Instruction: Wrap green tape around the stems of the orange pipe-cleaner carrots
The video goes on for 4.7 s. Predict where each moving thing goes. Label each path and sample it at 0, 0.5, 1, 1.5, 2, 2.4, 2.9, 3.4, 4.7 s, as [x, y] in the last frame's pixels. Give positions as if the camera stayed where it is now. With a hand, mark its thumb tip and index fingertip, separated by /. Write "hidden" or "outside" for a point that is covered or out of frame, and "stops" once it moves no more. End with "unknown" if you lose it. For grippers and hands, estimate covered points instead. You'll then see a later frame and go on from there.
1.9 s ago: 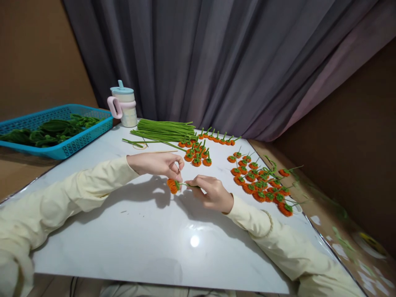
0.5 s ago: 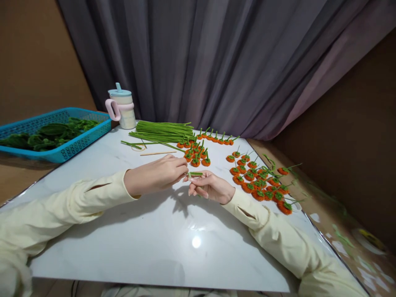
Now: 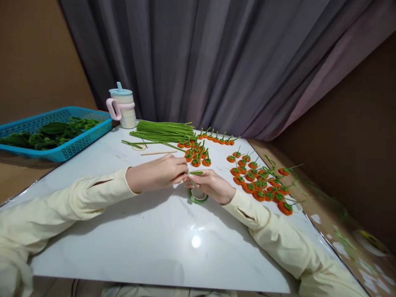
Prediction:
orange pipe-cleaner carrot with green stem: hidden hidden [180, 176] [176, 186] hidden hidden hidden hidden [173, 187]
left hand: [187, 175]/[184, 178] [187, 177]/[183, 179] [186, 179]/[184, 183] [188, 186]/[187, 192] [188, 185]/[183, 184] [177, 179]/[174, 188] [183, 187]/[176, 191] [175, 184]/[174, 192] [182, 184]/[177, 193]
right hand: [190, 176]/[186, 178] [190, 179]/[189, 181] [193, 177]/[192, 182] [196, 182]/[187, 183] [194, 179]/[190, 184] [191, 182]/[184, 184] [194, 185]/[186, 189] [185, 187]/[180, 188] [185, 186]/[184, 185]

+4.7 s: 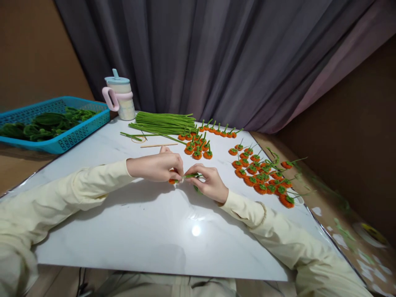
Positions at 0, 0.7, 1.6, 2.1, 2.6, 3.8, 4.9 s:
orange pipe-cleaner carrot with green stem: [174, 180] hidden hidden [171, 185] [170, 188] [170, 182] [170, 186]
left hand: [183, 176]/[178, 186] [181, 173]/[177, 180] [179, 176]/[173, 177] [177, 180]/[172, 184] [181, 184]/[177, 185] [182, 180]/[178, 185] [186, 184]/[180, 189]
right hand: [187, 178]/[185, 178] [192, 175]/[185, 176] [183, 181]/[182, 183] [185, 185]/[182, 183] [194, 181]/[183, 184] [184, 181]/[188, 176] [192, 185]/[182, 182]

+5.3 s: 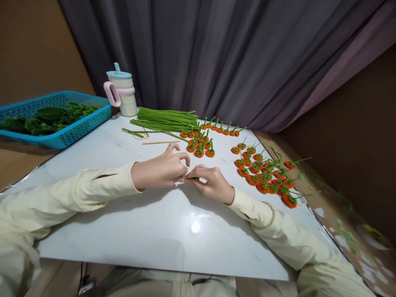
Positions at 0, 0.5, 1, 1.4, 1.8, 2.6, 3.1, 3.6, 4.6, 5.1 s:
left hand: [182, 176]/[176, 182] [180, 177]/[174, 186] [183, 181]/[178, 184] [181, 181]/[178, 190] [183, 189]/[177, 190] [180, 178]/[173, 184] [176, 177]/[168, 184] [176, 175]/[176, 181] [176, 174]/[179, 180] [189, 177]/[179, 179]
right hand: [188, 178]/[185, 180] [192, 182]/[184, 183] [189, 182]/[188, 181] [189, 187]/[185, 185] [188, 185]/[184, 183] [186, 181]/[184, 182] [188, 184]/[181, 183] [189, 182]/[182, 180] [195, 172]/[188, 174] [198, 175]/[189, 176]

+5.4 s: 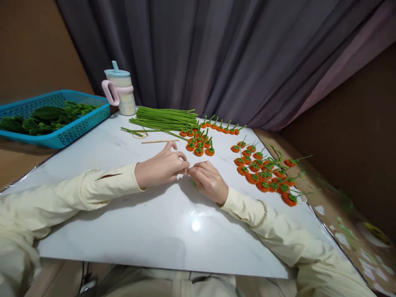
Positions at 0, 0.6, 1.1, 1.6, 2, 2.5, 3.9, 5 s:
roll of green floral tape: [198, 184] [199, 186] hidden hidden hidden hidden [218, 203] [218, 203]
left hand: [183, 170]/[179, 174] [184, 169]/[179, 172] [176, 172]/[177, 179] [179, 170]/[179, 178] [170, 176]/[174, 184] [168, 175]/[172, 183] [196, 180]/[190, 183] [199, 183]/[189, 190]
right hand: [194, 173]/[187, 173] [190, 174]/[187, 175] [191, 181]/[186, 181] [188, 182]/[187, 178] [190, 185]/[184, 186] [191, 185]/[183, 184] [199, 185]/[193, 168] [196, 188]/[190, 172]

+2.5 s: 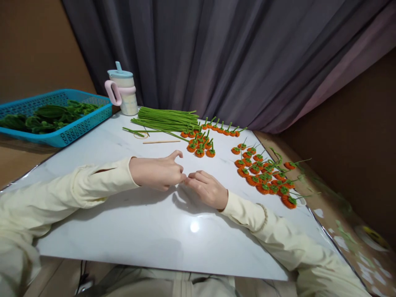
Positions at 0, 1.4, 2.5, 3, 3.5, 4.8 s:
orange pipe-cleaner carrot with green stem: hidden [169, 190] [167, 196] [166, 199] [163, 201] [176, 190]
left hand: [168, 176]/[172, 184] [196, 181]/[191, 184] [199, 184]/[189, 191] [199, 188]/[190, 197] [199, 191]/[189, 201] [197, 165]/[190, 175]
right hand: [191, 185]/[183, 185] [200, 186]/[194, 169] [196, 189]/[190, 173] [196, 192]/[189, 174] [194, 198]/[185, 175] [196, 195]/[187, 160]

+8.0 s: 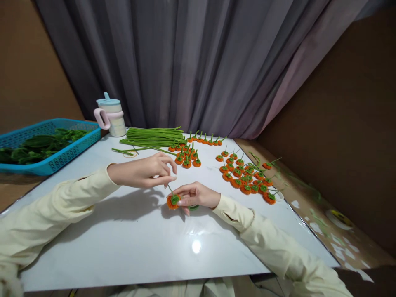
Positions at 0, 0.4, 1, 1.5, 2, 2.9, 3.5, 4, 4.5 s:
orange pipe-cleaner carrot with green stem: [173, 200] [164, 169] [221, 159] stops
roll of green floral tape: [193, 205] [193, 205] [193, 205] [193, 205] [193, 205] [208, 217] [211, 213] stops
orange pipe-cleaner carrot with green stem: [187, 163] [187, 163] [187, 163] [187, 163] [187, 163] [185, 166] [196, 177] [209, 210] [208, 210]
left hand: [173, 181]/[164, 190] [175, 152]/[163, 161] [221, 149]/[218, 148] [224, 149]/[214, 152] [195, 149]/[194, 148] [189, 170]/[187, 166] [200, 180]/[198, 181] [211, 217]/[217, 212] [211, 215]/[215, 211]
right hand: [180, 205]/[169, 198] [185, 204]/[172, 191] [215, 235]/[207, 217] [214, 235]/[200, 221] [215, 232]/[205, 217] [238, 225]/[226, 212] [239, 246]/[220, 239] [230, 244]/[228, 244] [233, 229]/[226, 229]

